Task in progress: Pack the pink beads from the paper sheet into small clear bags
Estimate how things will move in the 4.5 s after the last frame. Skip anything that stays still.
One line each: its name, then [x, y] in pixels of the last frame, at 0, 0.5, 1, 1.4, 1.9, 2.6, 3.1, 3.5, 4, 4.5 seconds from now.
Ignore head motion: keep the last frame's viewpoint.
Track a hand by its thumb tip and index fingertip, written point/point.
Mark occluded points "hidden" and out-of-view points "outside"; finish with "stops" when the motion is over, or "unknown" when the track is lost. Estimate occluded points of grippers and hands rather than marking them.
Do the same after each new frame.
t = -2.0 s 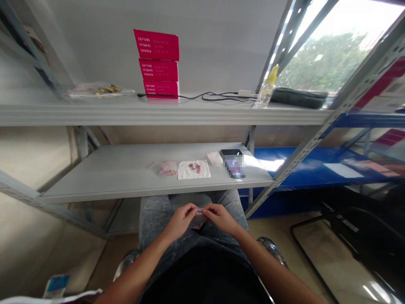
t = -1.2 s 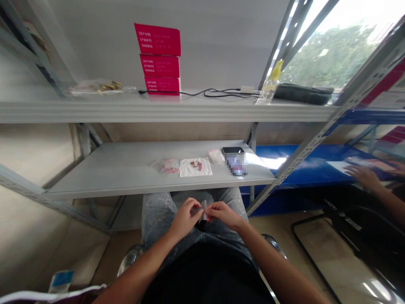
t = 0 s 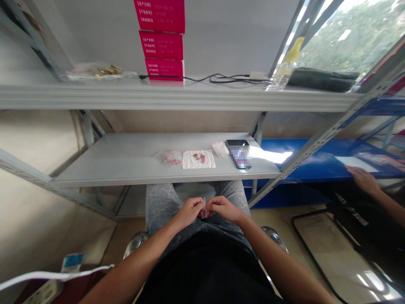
left hand: [205, 205]/[205, 212] [208, 203]/[206, 212] [209, 210]/[208, 213] [209, 208]/[206, 215] [209, 208]/[206, 215] [209, 217]/[212, 197] [209, 211]/[209, 198] [205, 199]/[207, 195] [209, 207]/[211, 196] [206, 198]/[209, 197]
right hand: [208, 210]/[207, 214] [207, 207]/[207, 212] [206, 208]/[209, 216] [206, 209]/[207, 216] [206, 211]/[208, 218] [209, 207]/[210, 213] [210, 201]/[212, 208] [209, 202]/[207, 198] [211, 203]/[210, 204] [210, 204]/[208, 197]

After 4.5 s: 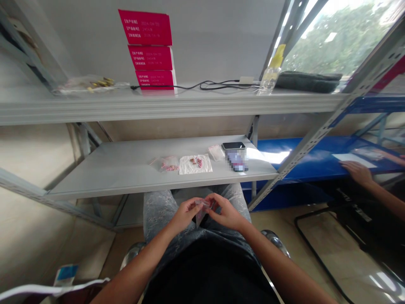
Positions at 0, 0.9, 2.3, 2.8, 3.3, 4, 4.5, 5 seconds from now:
small clear plastic bag: [202, 209] [187, 162] [191, 152] [193, 152] [192, 157] [189, 161] [190, 160] [192, 160]
left hand: [203, 204]/[207, 202] [190, 166]/[187, 164] [193, 151]/[194, 150] [191, 141]/[195, 146] [193, 162]/[193, 156] [190, 170]/[188, 161] [185, 165]/[189, 160] [186, 160]/[193, 157]
right hand: [208, 210]/[205, 203] [191, 172]/[193, 153] [193, 163]/[196, 151] [200, 155]/[200, 150] [191, 169]/[193, 157] stops

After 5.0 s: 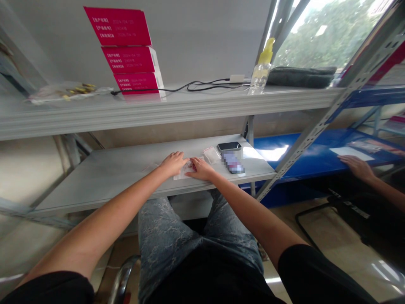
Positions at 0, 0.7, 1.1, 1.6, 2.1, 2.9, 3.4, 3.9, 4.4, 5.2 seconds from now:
small clear plastic bag: [187, 165] [186, 164] [187, 164] [187, 163] [186, 163] [185, 162] [187, 161] [187, 156] [188, 186] [181, 198]
left hand: [180, 165]/[188, 161] [177, 165]/[188, 159] [178, 163]/[184, 161] [179, 165]/[183, 163] [178, 169]/[183, 163] [183, 163]/[182, 164] [183, 163]/[182, 164] [185, 157]/[184, 159] [190, 190]/[190, 192] [185, 200]/[184, 202]
right hand: [186, 175]/[188, 162] [186, 175]/[188, 162] [186, 175]/[188, 162] [186, 175]/[188, 162] [187, 175]/[188, 163] [187, 175]/[188, 162] [187, 175]/[189, 162] [194, 158]/[194, 153] [204, 159]/[203, 159] [192, 164]/[192, 166]

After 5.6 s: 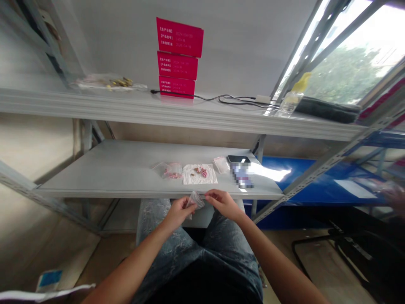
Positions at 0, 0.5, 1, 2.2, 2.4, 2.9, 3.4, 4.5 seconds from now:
small clear plastic bag: [196, 200] [205, 195] [205, 193] [219, 168] [221, 161] [218, 163] [222, 164] [222, 164]
small clear plastic bag: [159, 168] [159, 168] [159, 168] [159, 168] [159, 168] [159, 168] [163, 169] [201, 209]
left hand: [198, 204]/[195, 206] [197, 198]/[192, 202] [203, 205]/[202, 213] [207, 217]/[205, 219] [205, 215]/[203, 218] [203, 211]/[201, 215] [167, 168]/[167, 168] [196, 205]/[197, 204]
right hand: [206, 195]/[204, 197] [214, 197]/[214, 202] [216, 196]/[215, 201] [221, 167]/[221, 171] [223, 158]/[224, 159] [221, 167]/[217, 166] [219, 178]/[215, 177] [211, 212]/[206, 214]

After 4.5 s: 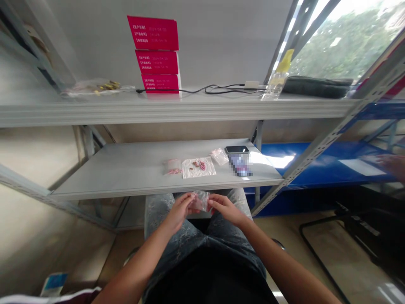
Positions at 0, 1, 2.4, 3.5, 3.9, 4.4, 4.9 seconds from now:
small clear plastic bag: [201, 201] [204, 203] [205, 214] stops
left hand: [194, 198]/[196, 197] [202, 204]/[201, 204] [207, 207]/[206, 216] [206, 209]/[205, 213] [207, 209]/[207, 214] stops
right hand: [208, 203]/[205, 205] [212, 200]/[213, 207] [205, 212]/[205, 219] [206, 209]/[207, 212] [206, 210]/[206, 214] [204, 214]/[205, 217] [206, 211]/[207, 215]

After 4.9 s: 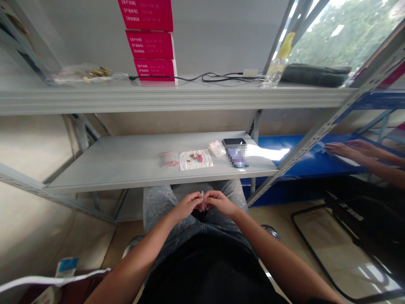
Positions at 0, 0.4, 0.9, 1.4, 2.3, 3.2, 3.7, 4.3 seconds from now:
small clear plastic bag: [203, 200] [203, 201] [202, 200] [204, 198] [200, 196] [190, 159] [190, 154] [191, 154]
left hand: [205, 200]/[204, 205] [205, 200]/[203, 205] [200, 198]/[199, 202] [209, 209]/[206, 186] [204, 194]/[205, 194] [185, 158]/[186, 155] [190, 160]/[191, 154] [187, 157]/[192, 153]
right hand: [203, 200]/[204, 203] [203, 202]/[205, 205] [204, 198]/[206, 202] [206, 196]/[208, 201] [205, 197]/[205, 202] [199, 165]/[200, 155] [189, 164]/[193, 152] [189, 163]/[193, 153]

